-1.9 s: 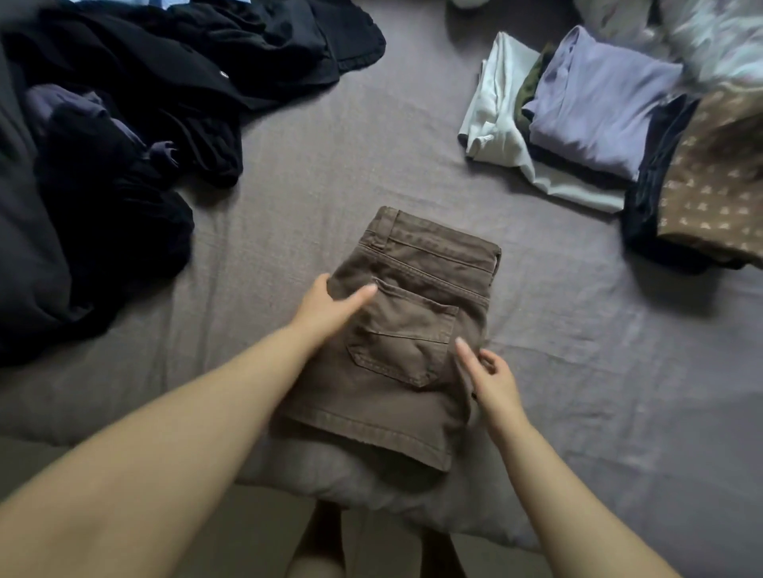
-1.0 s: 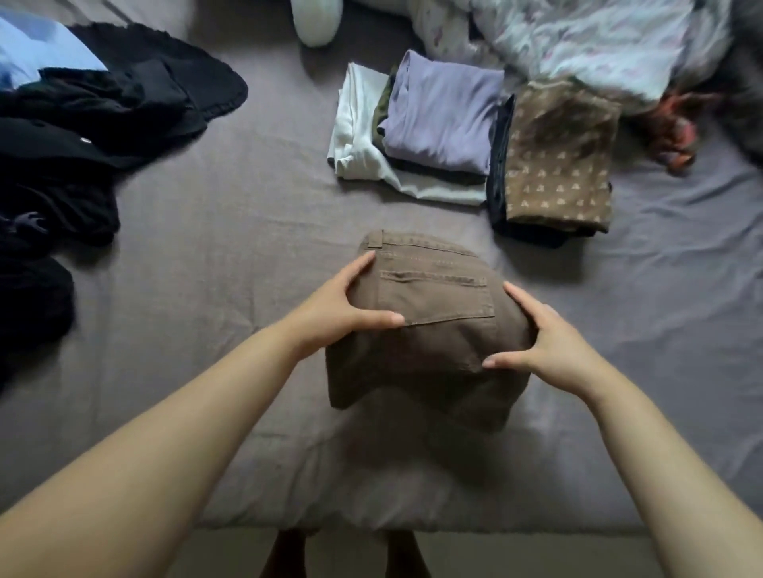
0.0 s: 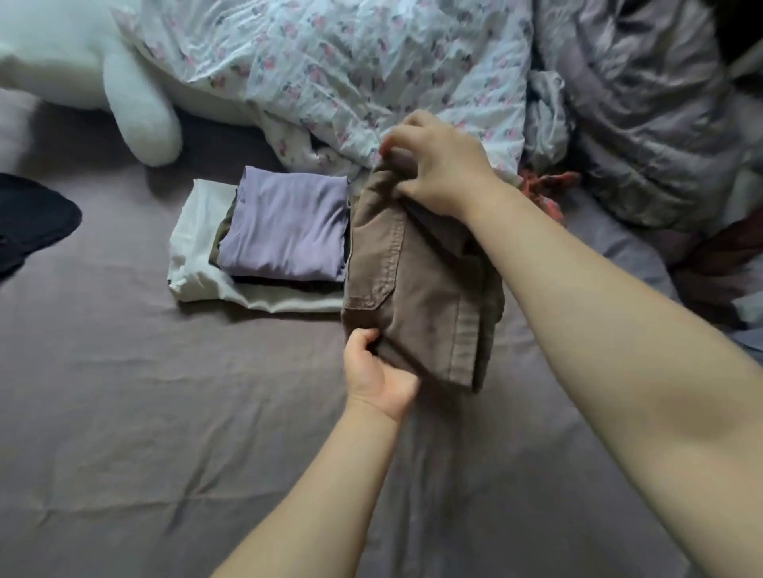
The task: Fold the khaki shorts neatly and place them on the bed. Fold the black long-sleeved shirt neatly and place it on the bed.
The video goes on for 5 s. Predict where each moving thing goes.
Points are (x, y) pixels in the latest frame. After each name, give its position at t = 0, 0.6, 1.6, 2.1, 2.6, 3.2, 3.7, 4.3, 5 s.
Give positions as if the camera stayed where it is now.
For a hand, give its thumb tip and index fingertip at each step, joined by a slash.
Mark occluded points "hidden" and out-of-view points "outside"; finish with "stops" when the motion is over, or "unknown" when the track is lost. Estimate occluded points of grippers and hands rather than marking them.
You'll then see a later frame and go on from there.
khaki shorts: (420, 280) (410, 259) (415, 246) hidden hidden (413, 253) stops
black long-sleeved shirt: outside outside outside outside outside (88, 461) (184, 518) outside outside
left hand: (389, 327)/(411, 304) (420, 286)/(363, 293) (224, 431)/(207, 407) outside outside outside/(94, 542) (145, 520)/(149, 528) outside outside/(69, 568)
right hand: (394, 179)/(381, 143) (390, 179)/(395, 179) (347, 325)/(352, 285) outside/(82, 495) outside/(98, 489) (97, 491)/(81, 496) outside outside (289, 520)/(272, 497)

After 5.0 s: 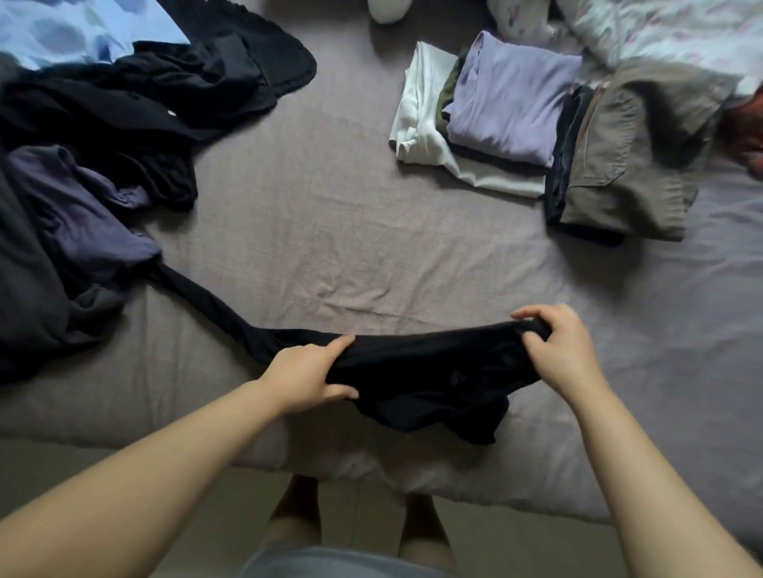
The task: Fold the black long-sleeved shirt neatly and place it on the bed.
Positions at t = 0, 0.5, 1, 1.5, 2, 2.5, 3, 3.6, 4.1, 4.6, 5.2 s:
black long-sleeved shirt: (417, 372) (476, 275) (424, 293) (417, 342) (414, 331) (424, 329) (404, 330) (414, 322) (426, 321) (427, 330) (421, 330)
left hand: (355, 384)/(353, 332) (328, 250)/(332, 199) (281, 337)/(296, 301) (312, 403)/(311, 376) (330, 349)/(314, 342) (362, 389)/(353, 391) (267, 340)/(274, 341) (450, 398)/(473, 361) (422, 347)/(441, 335) (438, 358)/(438, 353) (430, 342)/(432, 329)
right hand: (531, 331)/(515, 315) (681, 186)/(652, 160) (553, 353)/(552, 345) (507, 441)/(503, 425) (399, 373)/(407, 366) (345, 343)/(343, 321) (485, 424)/(501, 404) (468, 403)/(457, 380) (480, 367)/(474, 340) (488, 358)/(460, 340) (466, 364)/(454, 333)

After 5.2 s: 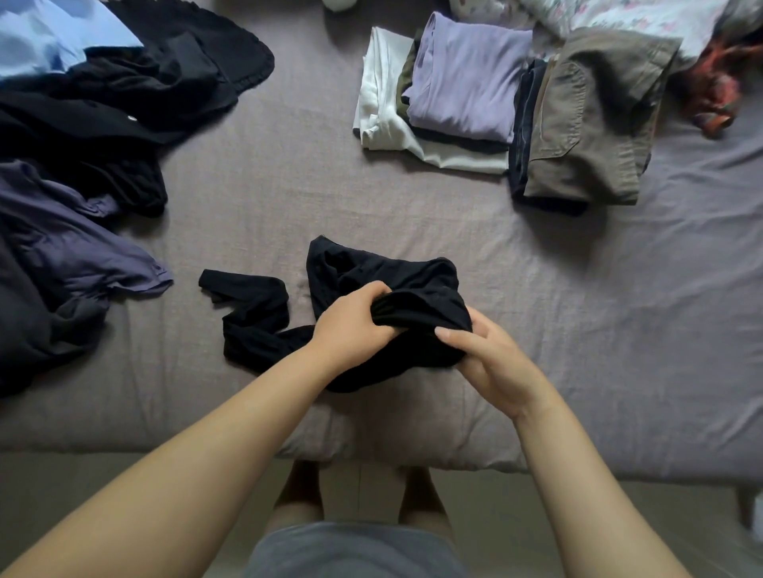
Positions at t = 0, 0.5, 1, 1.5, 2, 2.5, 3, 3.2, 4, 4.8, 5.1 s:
black long-sleeved shirt: (393, 310) (399, 308) (398, 302) (398, 305) (394, 310) (395, 312) (392, 310) (393, 310) (386, 335) (383, 346) (380, 351)
left hand: (400, 320)/(401, 307) (400, 325)/(398, 312) (430, 336)/(444, 334) (430, 326)/(444, 325) (425, 343)/(438, 341) (409, 336)/(420, 329) (439, 329)/(435, 344) (443, 340)/(442, 340) (307, 225)/(316, 229) (261, 380)/(251, 392) (318, 387)/(313, 381)
right hand: (432, 336)/(421, 309) (447, 332)/(441, 300) (469, 336)/(449, 321) (458, 342)/(455, 338) (457, 357)/(462, 334) (438, 356)/(425, 344) (465, 338)/(444, 323) (478, 336)/(443, 320) (520, 366)/(516, 376) (524, 380)/(519, 388) (461, 375)/(471, 363)

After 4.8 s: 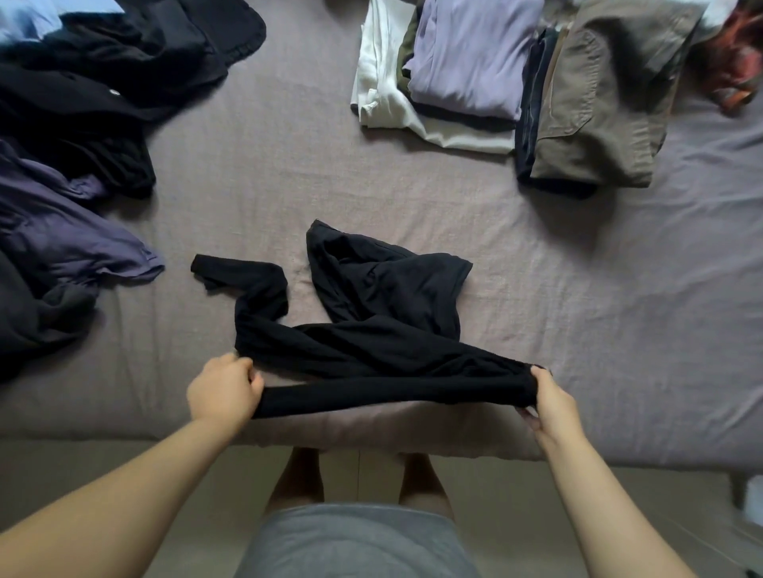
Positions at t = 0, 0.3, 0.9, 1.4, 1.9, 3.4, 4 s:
black long-sleeved shirt: (381, 334) (379, 339) (383, 334) (378, 345) (384, 361) (408, 286) (405, 332)
left hand: (257, 369)/(247, 380) (316, 375)/(310, 369) (369, 348)/(381, 336) (359, 328)/(378, 302) (369, 339)/(380, 328) (223, 209)/(230, 219) (327, 388)/(319, 393)
right hand: (526, 369)/(521, 376) (462, 364)/(472, 351) (404, 351)/(419, 360) (395, 355)/(403, 326) (411, 368)/(408, 334) (575, 280)/(579, 288) (475, 377)/(490, 376)

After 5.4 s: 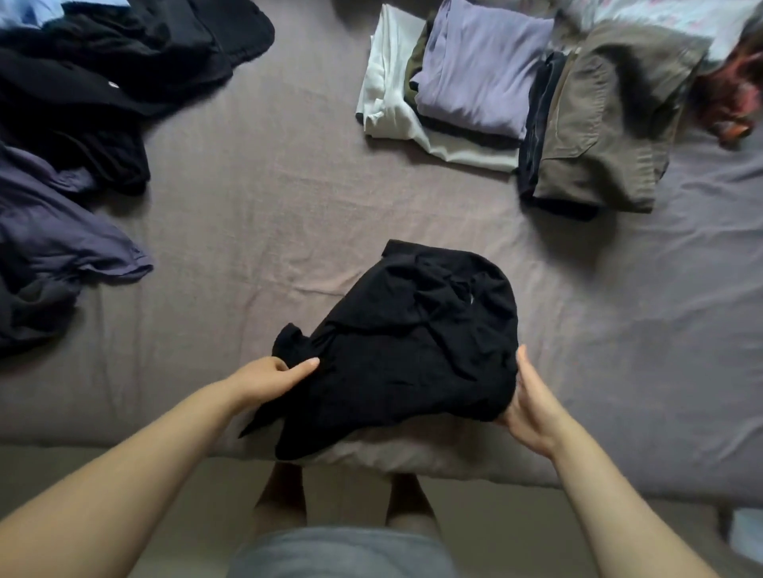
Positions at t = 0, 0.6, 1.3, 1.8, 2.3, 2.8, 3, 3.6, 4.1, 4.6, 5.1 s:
black long-sleeved shirt: (411, 340) (390, 342) (376, 426) (349, 337) (429, 380) (492, 333) (503, 338) (515, 329) (537, 215) hidden (420, 268)
left hand: (317, 359)/(288, 390) (272, 301)/(269, 300) (434, 304)/(433, 240) (438, 269)/(445, 238) (198, 400)/(241, 366) (209, 420)/(263, 415) (265, 465)/(305, 458) (239, 288)/(284, 230) outside unknown
right hand: (523, 342)/(476, 346) (535, 368)/(520, 370) (477, 312)/(413, 285) (409, 367)/(418, 346) (643, 346)/(660, 344) outside outside outside outside unknown

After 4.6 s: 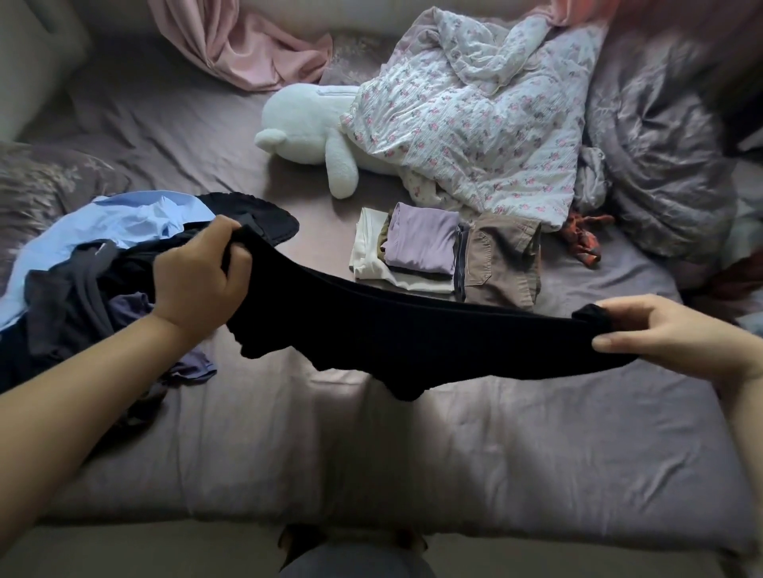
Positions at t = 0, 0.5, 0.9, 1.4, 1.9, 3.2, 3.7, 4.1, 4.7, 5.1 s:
black long-sleeved shirt: (399, 336) (382, 352) (382, 356) (378, 360) (366, 356) (369, 360) (368, 363) (361, 356) stops
left hand: (233, 238)/(233, 235) (299, 247)/(302, 243) (333, 289)/(322, 263) (320, 413)/(315, 415) (288, 421)/(291, 428) (314, 305)/(314, 309) (332, 287)/(314, 283) (294, 270)/(293, 270) (310, 323)/(303, 305) (287, 313)/(295, 303)
right hand: (596, 364)/(572, 336) (483, 297)/(486, 289) (437, 285)/(453, 272) (440, 420)/(460, 421) (438, 367)/(438, 358) (432, 300)/(447, 305) (431, 324)/(442, 334) (437, 322)/(435, 317) (441, 348)/(448, 345) (415, 311)/(416, 294)

